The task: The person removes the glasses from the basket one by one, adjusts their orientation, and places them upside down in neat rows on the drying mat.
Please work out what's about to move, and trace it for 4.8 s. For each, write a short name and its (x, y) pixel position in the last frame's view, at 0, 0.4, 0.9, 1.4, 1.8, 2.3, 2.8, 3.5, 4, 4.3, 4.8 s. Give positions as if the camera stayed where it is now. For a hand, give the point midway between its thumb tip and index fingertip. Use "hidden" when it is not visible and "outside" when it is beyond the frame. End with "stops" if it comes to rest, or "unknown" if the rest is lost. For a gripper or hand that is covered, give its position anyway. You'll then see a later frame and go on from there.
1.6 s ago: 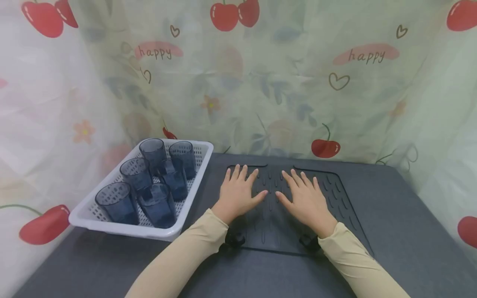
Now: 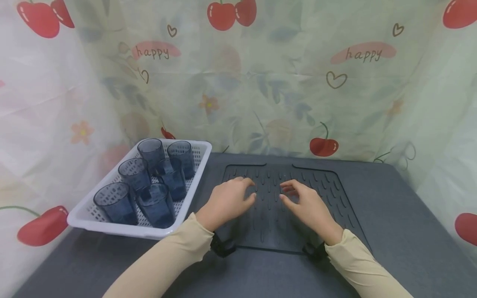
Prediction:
left hand: (255, 189) (239, 172) (191, 148) (144, 151) (123, 161) (121, 168) (124, 176) (125, 179) (126, 184) (127, 187) (127, 192)

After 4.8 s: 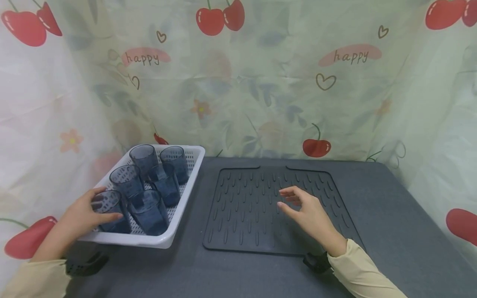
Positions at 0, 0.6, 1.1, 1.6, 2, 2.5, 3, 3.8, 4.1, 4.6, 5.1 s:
translucent blue glass: (111, 212) (113, 211) (113, 211) (107, 208) (96, 197) (86, 177) (99, 162) (160, 165) (179, 168) (207, 177) (225, 181)
left hand: (119, 199) (119, 199) (117, 197) (109, 190) (95, 178) (79, 158) (77, 150) (132, 155) (152, 157) (181, 167) (202, 170)

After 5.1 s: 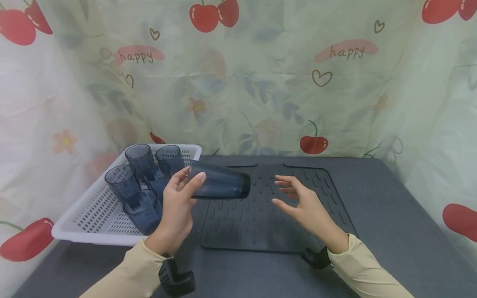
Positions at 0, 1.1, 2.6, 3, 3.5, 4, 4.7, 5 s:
translucent blue glass: (217, 182) (243, 189) (252, 195) (253, 196) (257, 201) (261, 206) (266, 204) (271, 204)
left hand: (198, 170) (224, 175) (231, 180) (232, 182) (236, 190) (244, 205) (250, 207) (242, 204)
right hand: (272, 187) (265, 189) (260, 192) (261, 195) (267, 198) (275, 193) (277, 187) (280, 186)

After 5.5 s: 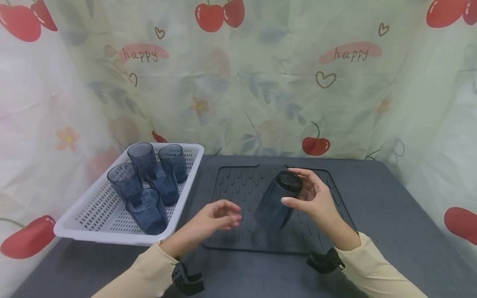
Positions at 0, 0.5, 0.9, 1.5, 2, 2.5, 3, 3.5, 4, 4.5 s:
translucent blue glass: (278, 201) (283, 190) (289, 178) (300, 164) (311, 163) (319, 163) (319, 166) (319, 167) stops
left hand: (238, 212) (242, 227) (242, 230) stops
right hand: (285, 183) (288, 173) (293, 161) (302, 148) (313, 146) (321, 146) (320, 149) (320, 150) (319, 152) (320, 154)

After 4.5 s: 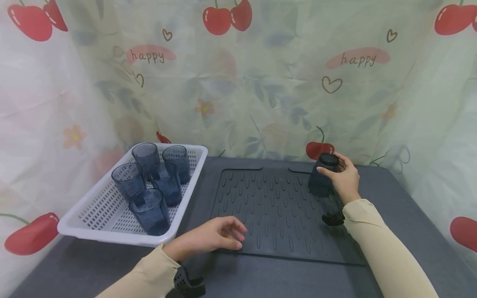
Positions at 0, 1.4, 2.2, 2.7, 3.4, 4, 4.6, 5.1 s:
left hand: (243, 235) (241, 230) (230, 205) (203, 189) (165, 177) (148, 176) (149, 181) (151, 183)

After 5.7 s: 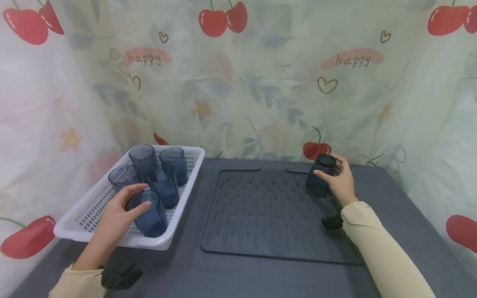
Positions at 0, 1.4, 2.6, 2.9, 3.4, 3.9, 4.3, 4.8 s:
translucent blue glass: (148, 214) (149, 214) (151, 213) (152, 212) (154, 211) (152, 208) (148, 202) (143, 186)
left hand: (152, 191) (157, 194) (159, 197) (159, 197) (158, 197) (151, 190) (146, 182) (134, 171)
right hand: (322, 162) (322, 161) (322, 161) (321, 161) (322, 159) (323, 156) (328, 152) (327, 148)

